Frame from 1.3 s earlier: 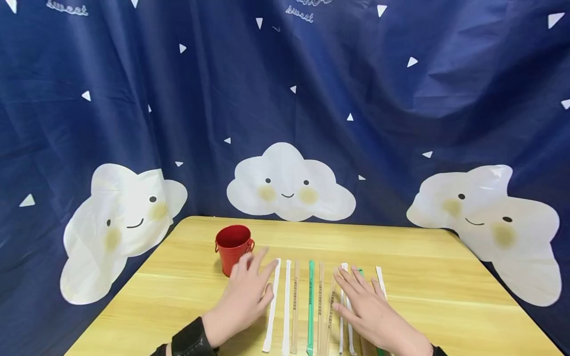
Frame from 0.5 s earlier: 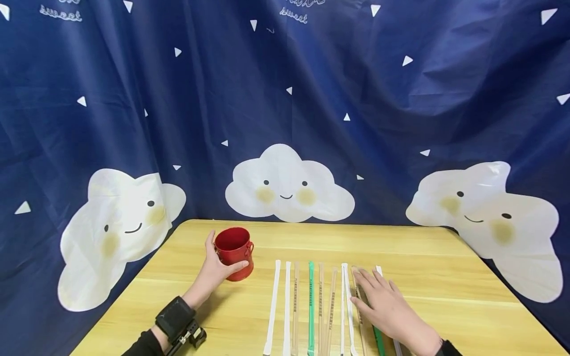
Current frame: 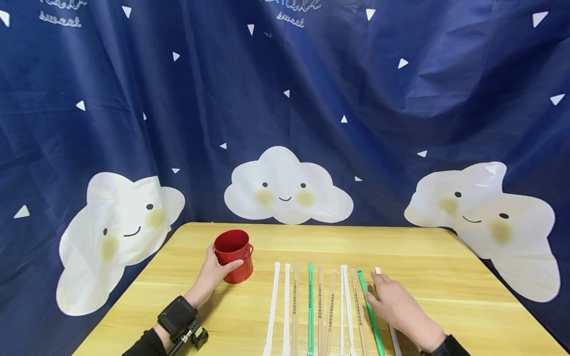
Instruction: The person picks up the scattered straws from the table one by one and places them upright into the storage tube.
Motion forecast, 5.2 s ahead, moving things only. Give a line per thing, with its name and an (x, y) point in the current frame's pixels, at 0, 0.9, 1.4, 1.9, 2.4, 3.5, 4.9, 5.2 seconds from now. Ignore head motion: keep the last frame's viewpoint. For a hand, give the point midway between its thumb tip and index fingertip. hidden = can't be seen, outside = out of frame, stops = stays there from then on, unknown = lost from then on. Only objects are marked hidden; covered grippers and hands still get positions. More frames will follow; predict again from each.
white wrapped straw: (391, 326) (387, 313) (389, 314) (389, 310) (383, 285) (323, 222) (229, 227) (227, 230)
right hand: (368, 286) (385, 301) (385, 297) (384, 297) (375, 270) (323, 226) (226, 227) (226, 234)

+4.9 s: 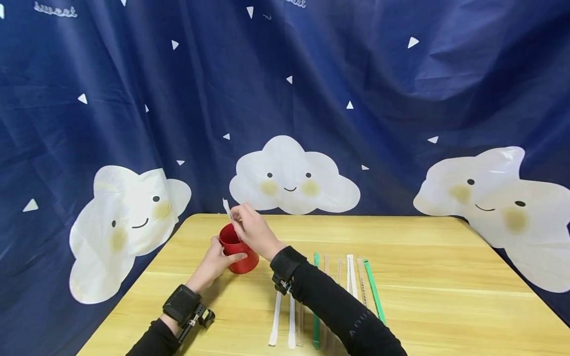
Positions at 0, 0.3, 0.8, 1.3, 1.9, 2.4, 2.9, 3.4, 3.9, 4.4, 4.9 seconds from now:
white wrapped straw: (232, 220) (231, 223) (228, 225) (221, 239) stops
right hand: (230, 220) (230, 226) (228, 230) (229, 230) (279, 235) (326, 251) (361, 273) (366, 282) (365, 280) (372, 277) (367, 269)

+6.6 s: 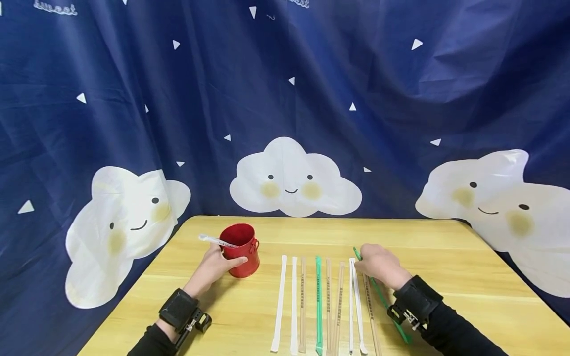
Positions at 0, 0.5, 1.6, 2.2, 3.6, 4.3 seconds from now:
green wrapped straw: (381, 295) (363, 290) (310, 252) (282, 225) (243, 232) (231, 232)
right hand: (364, 267) (351, 259) (314, 227) (286, 216) (241, 222) (234, 232)

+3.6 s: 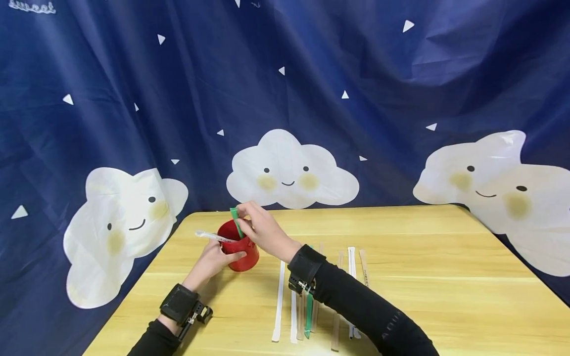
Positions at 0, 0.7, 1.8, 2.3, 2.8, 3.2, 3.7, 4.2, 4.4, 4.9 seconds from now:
green wrapped straw: (239, 227) (227, 228) (225, 239) stops
brown wrapped straw: (365, 277) (365, 277) (365, 277) (365, 277) (369, 303) (372, 304) (378, 304) (379, 301) (379, 301) (370, 286)
right hand: (235, 218) (229, 228) (298, 244) (345, 263) (366, 276) (371, 285) (373, 286) (375, 283) (374, 282) (368, 270)

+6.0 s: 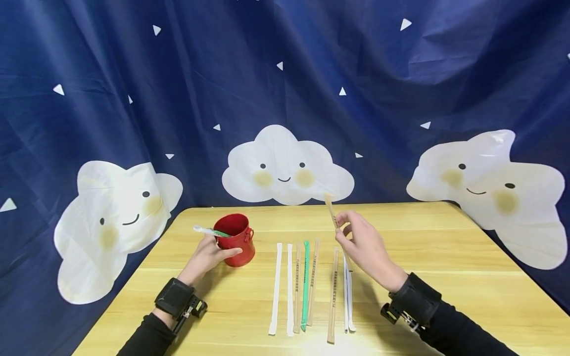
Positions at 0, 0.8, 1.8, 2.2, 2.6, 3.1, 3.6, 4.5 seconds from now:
brown wrapped straw: (338, 233) (328, 225) (276, 205) (243, 204) (230, 207) (227, 212) (225, 218) (219, 232)
right hand: (339, 227) (330, 226) (277, 206) (243, 201) (228, 205) (227, 215) (224, 219) (270, 226)

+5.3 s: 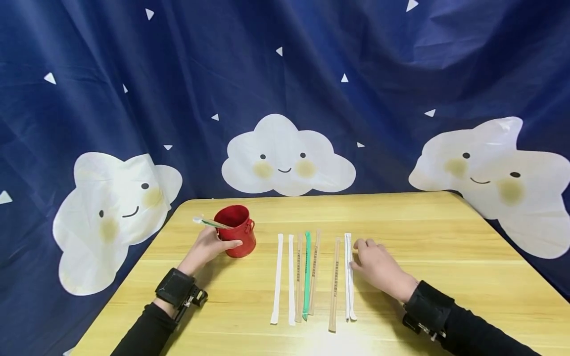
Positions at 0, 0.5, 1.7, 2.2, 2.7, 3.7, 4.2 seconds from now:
white wrapped straw: (351, 278) (356, 280) (371, 254) (365, 255) (354, 250) (303, 214) (283, 197)
right hand: (354, 257) (354, 265) (362, 249) (358, 245) (345, 239) (302, 214) (281, 201)

